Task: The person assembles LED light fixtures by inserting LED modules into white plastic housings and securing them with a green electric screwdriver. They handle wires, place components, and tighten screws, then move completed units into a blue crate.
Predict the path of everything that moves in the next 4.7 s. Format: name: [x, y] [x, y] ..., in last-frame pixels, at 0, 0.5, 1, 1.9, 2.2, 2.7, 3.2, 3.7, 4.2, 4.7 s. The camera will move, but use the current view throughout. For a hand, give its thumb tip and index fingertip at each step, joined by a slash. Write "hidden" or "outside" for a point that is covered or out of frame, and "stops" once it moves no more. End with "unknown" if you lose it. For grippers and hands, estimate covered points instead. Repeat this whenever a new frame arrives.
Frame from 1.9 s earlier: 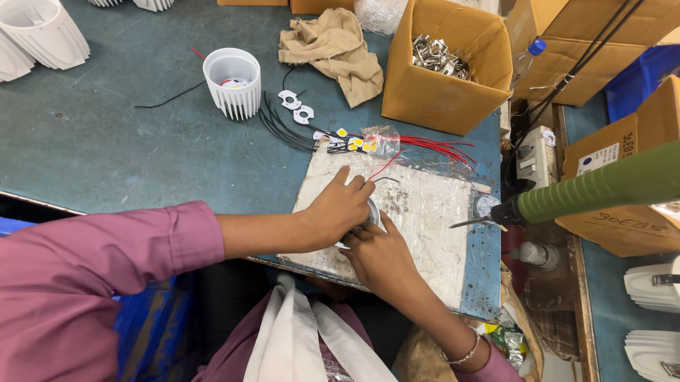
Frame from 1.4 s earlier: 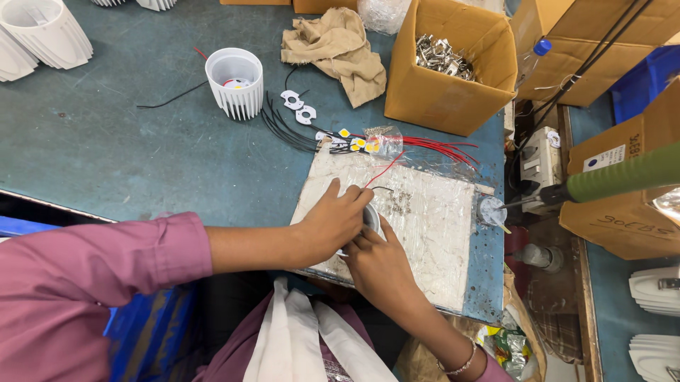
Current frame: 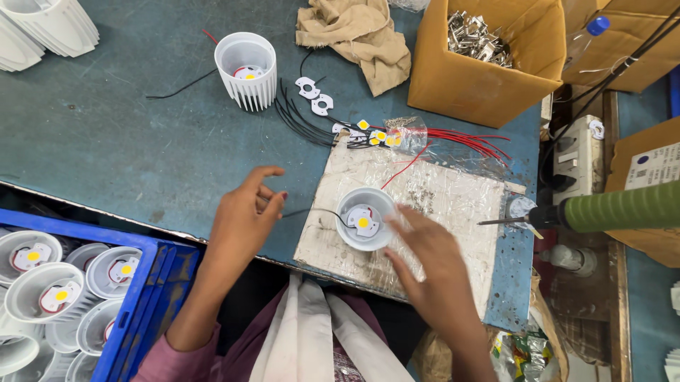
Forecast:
green electric screwdriver: [622, 209] [622, 209] [622, 209] [622, 209] [622, 209] [622, 209] [622, 209] [642, 205] [644, 196] [654, 185]
left hand: [284, 196]/[276, 169] [363, 227]/[358, 205] [359, 232]/[366, 209] [361, 231]/[368, 213] [358, 234]/[367, 214] [358, 232]/[365, 215] [355, 228]/[364, 216] [355, 228]/[365, 216] [356, 228]/[364, 214] [351, 230]/[363, 216]
right hand: [383, 259]/[390, 220] [354, 255]/[397, 205] [351, 252]/[394, 205] [355, 253]/[397, 207] [357, 253]/[396, 208] [358, 252]/[396, 209] [431, 247]/[449, 226] [480, 225]/[492, 210] [483, 218]/[487, 207] [479, 208]/[503, 186]

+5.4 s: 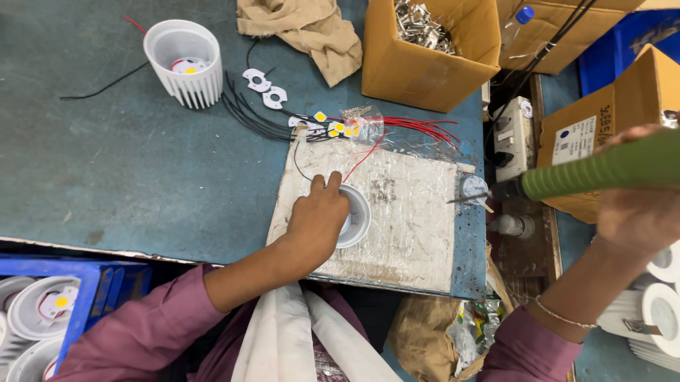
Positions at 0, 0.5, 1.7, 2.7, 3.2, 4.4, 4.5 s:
green electric screwdriver: [606, 170] [603, 222] [673, 206] outside [662, 248] [626, 248] [619, 248]
left hand: [322, 222]/[330, 209] [326, 219]/[330, 205] [471, 249]/[463, 230] [468, 224]/[467, 209] [475, 236]/[475, 219] [407, 262]/[406, 244] [405, 260]/[406, 246]
right hand: outside/[654, 125] outside/[584, 207] [662, 231]/[522, 190] [646, 269]/[521, 198] [671, 276]/[536, 197] outside/[587, 216] outside/[590, 220]

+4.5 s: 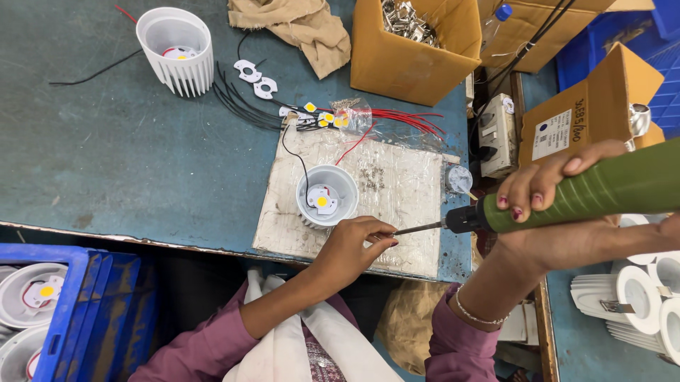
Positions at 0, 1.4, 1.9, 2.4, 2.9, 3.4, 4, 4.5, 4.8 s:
green electric screwdriver: [584, 189] [519, 172] [517, 172] [516, 169] [500, 165] [484, 166] [473, 177] [467, 165] [467, 177]
left hand: [393, 244]/[394, 231] [314, 214]/[316, 204] [314, 255]/[333, 200] [315, 254]/[332, 202] [326, 243]/[316, 215] [328, 240]/[321, 209] [328, 237]/[320, 212] [326, 237]/[316, 215] [329, 233]/[314, 219]
right hand: outside/[563, 193] [620, 211]/[515, 163] [617, 217]/[515, 168] [613, 205]/[514, 159] [555, 218]/[471, 163] [521, 212]/[439, 156] [478, 237]/[421, 162] [483, 221]/[420, 156] [489, 237]/[410, 161]

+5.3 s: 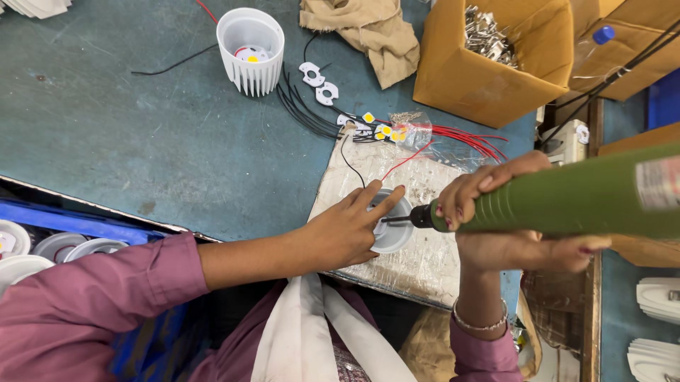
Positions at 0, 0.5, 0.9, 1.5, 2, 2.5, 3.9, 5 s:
green electric screwdriver: [558, 198] [560, 222] [631, 244] [629, 300] [621, 287] [617, 290] [610, 305] [585, 234]
left hand: [370, 258]/[361, 235] [374, 255]/[364, 231] [363, 221]/[357, 204] [364, 232]/[369, 209] [354, 227]/[364, 214] [370, 228]/[372, 199] [364, 235]/[362, 224] [358, 240]/[368, 231]
right hand: [595, 268]/[497, 193] [592, 298]/[492, 200] outside/[640, 231] outside/[611, 297] outside/[593, 287] outside/[600, 291] outside/[596, 301] [650, 310]/[517, 224]

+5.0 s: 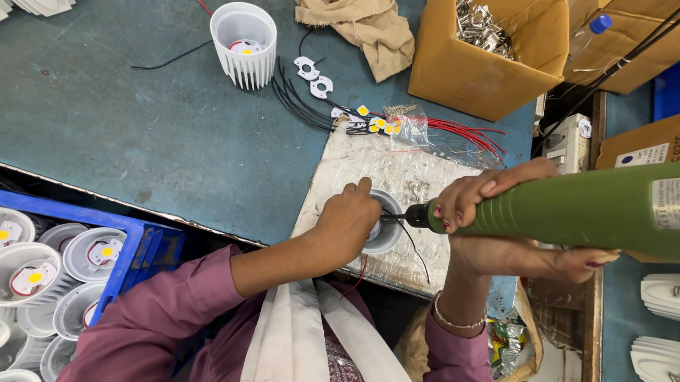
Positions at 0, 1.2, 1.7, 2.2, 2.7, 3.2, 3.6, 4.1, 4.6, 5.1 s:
green electric screwdriver: [558, 207] [557, 173] [556, 173] [549, 164] [532, 176] [532, 177] [560, 208] [562, 212] [534, 191] [522, 185]
left hand: [351, 229]/[360, 220] [365, 271]/[363, 217] [344, 257]/[364, 219] [368, 232]/[358, 212] [358, 229]/[363, 207] [358, 224]/[366, 205] [379, 242]/[364, 170] [373, 262]/[373, 183] [372, 258]/[373, 183] [372, 257]/[374, 183]
right hand: [618, 276]/[496, 201] [577, 237]/[467, 172] [597, 235]/[465, 177] [577, 231]/[459, 169] [572, 237]/[463, 178] [560, 247]/[459, 178] [585, 274]/[483, 201] [630, 285]/[534, 175] [595, 256]/[472, 184] [579, 248]/[459, 176]

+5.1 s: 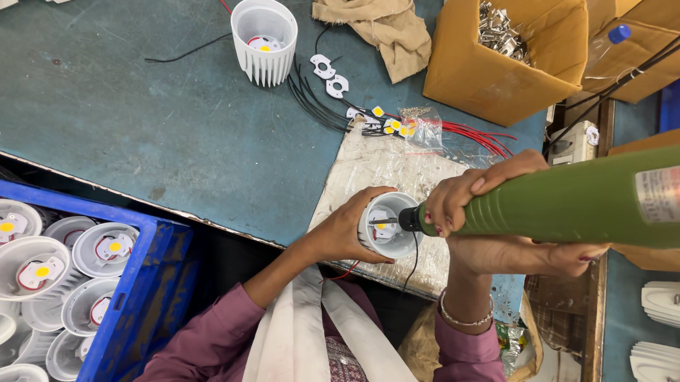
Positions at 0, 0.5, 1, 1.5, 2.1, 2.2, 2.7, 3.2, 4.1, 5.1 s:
white ribbed lamp housing with wired LED module: [390, 225] [389, 227] [389, 226] [388, 226] [387, 227] [388, 228] [389, 230] [392, 230] [387, 220] [393, 209]
green electric screwdriver: [558, 204] [548, 207] [543, 208] [541, 202] [540, 207] [536, 209] [536, 210] [606, 246] [666, 209] outside
left hand: [389, 263]/[393, 190] [388, 263]/[392, 192] [387, 263]/[394, 193] [386, 262]/[393, 192] [386, 262]/[390, 193] [386, 264]/[393, 194] [385, 265]/[395, 196] [385, 267]/[396, 196] [385, 257]/[388, 187] [548, 258]/[541, 222]
right hand: [618, 270]/[490, 190] [586, 274]/[472, 194] [622, 277]/[471, 197] [589, 265]/[475, 188] [592, 277]/[468, 195] [594, 276]/[468, 197] [582, 283]/[473, 195] outside/[646, 227] [588, 215]/[589, 182] [668, 180]/[651, 189]

